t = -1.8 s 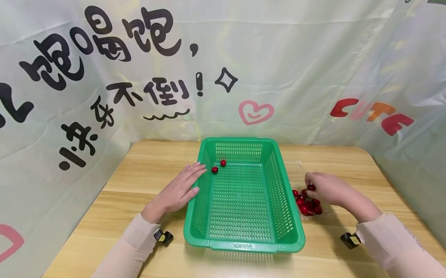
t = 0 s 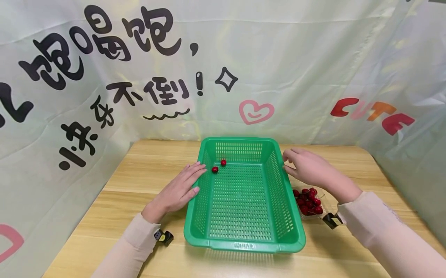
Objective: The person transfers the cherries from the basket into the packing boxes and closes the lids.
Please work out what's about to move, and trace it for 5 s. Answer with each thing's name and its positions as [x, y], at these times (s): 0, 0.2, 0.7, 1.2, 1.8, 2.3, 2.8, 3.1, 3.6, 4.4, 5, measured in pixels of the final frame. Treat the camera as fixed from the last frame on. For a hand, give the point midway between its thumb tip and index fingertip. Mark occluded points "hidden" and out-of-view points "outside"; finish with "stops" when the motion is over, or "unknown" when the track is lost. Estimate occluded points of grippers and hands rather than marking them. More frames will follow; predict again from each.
right hand: [289, 166] [283, 164] [266, 157] [246, 154] [234, 158] [229, 160] [227, 165] [227, 168] [226, 167] [226, 165] [230, 161]

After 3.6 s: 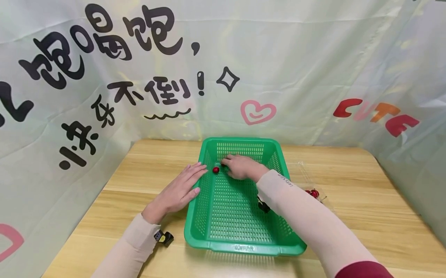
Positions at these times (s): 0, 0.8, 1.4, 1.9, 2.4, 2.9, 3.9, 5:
dark red cherry: [224, 164] [224, 164] [226, 163] [229, 163] [230, 154] [235, 147] [262, 151] [311, 180]
right hand: [227, 168] [226, 166] [231, 162] [232, 165] [234, 156] [240, 150] [267, 151] [312, 183]

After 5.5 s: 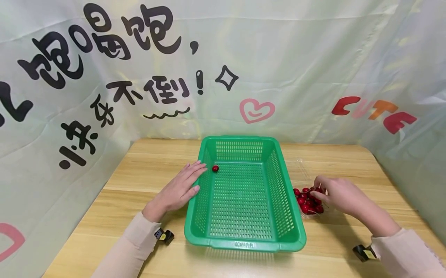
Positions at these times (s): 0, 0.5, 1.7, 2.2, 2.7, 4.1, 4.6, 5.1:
right hand: [319, 193] [317, 196] [291, 164] [260, 159] [236, 156] [220, 171] [219, 172] [224, 177]

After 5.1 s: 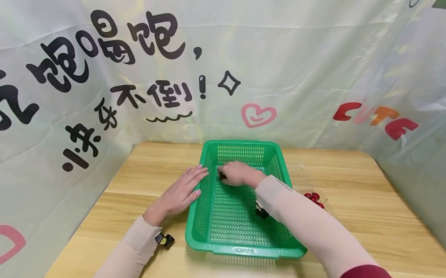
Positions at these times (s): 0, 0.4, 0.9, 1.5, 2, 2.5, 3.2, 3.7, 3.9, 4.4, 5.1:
dark red cherry: [222, 176] [227, 165] [232, 160] [265, 156] [292, 164] [310, 182] [318, 201] [320, 201] hidden hidden hidden
clear plastic clamshell box: [314, 202] [314, 202] [314, 202] [314, 202] [314, 202] [314, 202] [314, 202] [314, 202] [314, 202] [314, 202] [316, 211]
green plastic basket: [244, 199] [244, 199] [244, 199] [244, 199] [242, 191] [240, 185] [241, 186] [241, 186] [241, 186] [239, 184] [232, 182]
left hand: [208, 182] [208, 182] [208, 181] [208, 180] [206, 176] [204, 171] [218, 177] [258, 201] [278, 213] [313, 236] [327, 256]
right hand: [225, 181] [230, 171] [237, 165] [267, 160] [293, 168] [310, 186] [316, 204] [318, 201] [323, 196] [328, 188] [329, 197]

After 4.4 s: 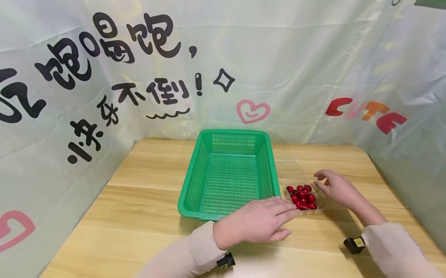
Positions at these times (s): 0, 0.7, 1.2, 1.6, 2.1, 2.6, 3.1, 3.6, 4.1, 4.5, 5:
left hand: [299, 222] [312, 241] [324, 238] [322, 234] [320, 230] [319, 235] [321, 234] [318, 232] [308, 227] [299, 216] [302, 215]
right hand: [318, 181] [319, 189] [325, 197] [330, 183] [323, 176] [332, 171] [330, 172] [325, 189] [319, 201] [315, 207] [314, 207]

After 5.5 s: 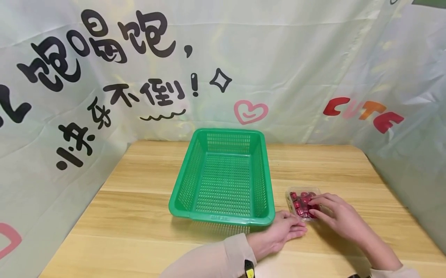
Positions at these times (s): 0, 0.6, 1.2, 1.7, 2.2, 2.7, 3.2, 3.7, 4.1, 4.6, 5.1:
left hand: [304, 219] [302, 218] [304, 216] [321, 218] [328, 219] [327, 222] [326, 221] [326, 216] [325, 215] [329, 218] [328, 219]
right hand: [314, 210] [313, 211] [314, 211] [317, 210] [327, 208] [337, 210] [333, 220] stops

